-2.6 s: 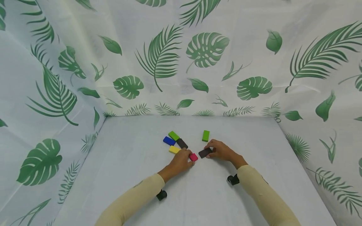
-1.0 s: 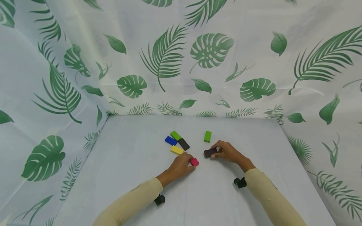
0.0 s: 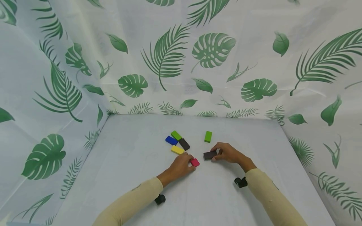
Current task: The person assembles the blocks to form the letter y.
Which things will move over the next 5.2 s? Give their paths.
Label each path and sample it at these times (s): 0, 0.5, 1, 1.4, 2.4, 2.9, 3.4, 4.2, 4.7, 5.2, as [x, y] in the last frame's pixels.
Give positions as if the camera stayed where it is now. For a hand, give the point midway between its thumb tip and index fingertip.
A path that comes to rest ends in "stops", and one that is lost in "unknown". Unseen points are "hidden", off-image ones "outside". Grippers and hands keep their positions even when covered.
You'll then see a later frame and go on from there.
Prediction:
black rectangular block: [210, 155] [209, 156] [209, 156] [208, 156] [206, 157] stops
right hand: [217, 155] [217, 156] [216, 156] [216, 156] [213, 157] [212, 158] stops

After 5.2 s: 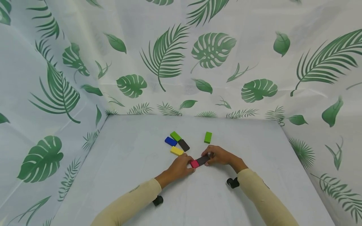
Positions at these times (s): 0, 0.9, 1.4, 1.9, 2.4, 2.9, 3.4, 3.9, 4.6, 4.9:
right hand: [210, 160] [213, 146] [216, 137] [215, 135] [213, 137] [213, 137] [213, 137] [215, 138] stops

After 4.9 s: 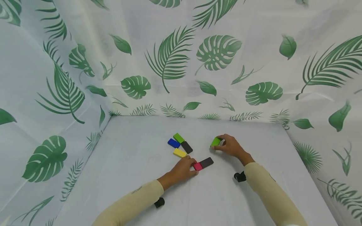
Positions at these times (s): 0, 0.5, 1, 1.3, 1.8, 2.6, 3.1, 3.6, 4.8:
green rectangular block: [215, 143] [217, 145] [219, 146] [219, 147] [220, 149] [219, 152] stops
right hand: [220, 143] [222, 145] [223, 147] [224, 148] [225, 149] [224, 153] stops

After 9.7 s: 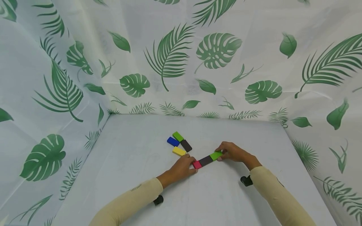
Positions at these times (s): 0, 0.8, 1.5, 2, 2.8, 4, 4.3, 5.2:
left hand: [203, 166] [202, 166] [202, 166] [202, 167] [195, 148] [193, 145] stops

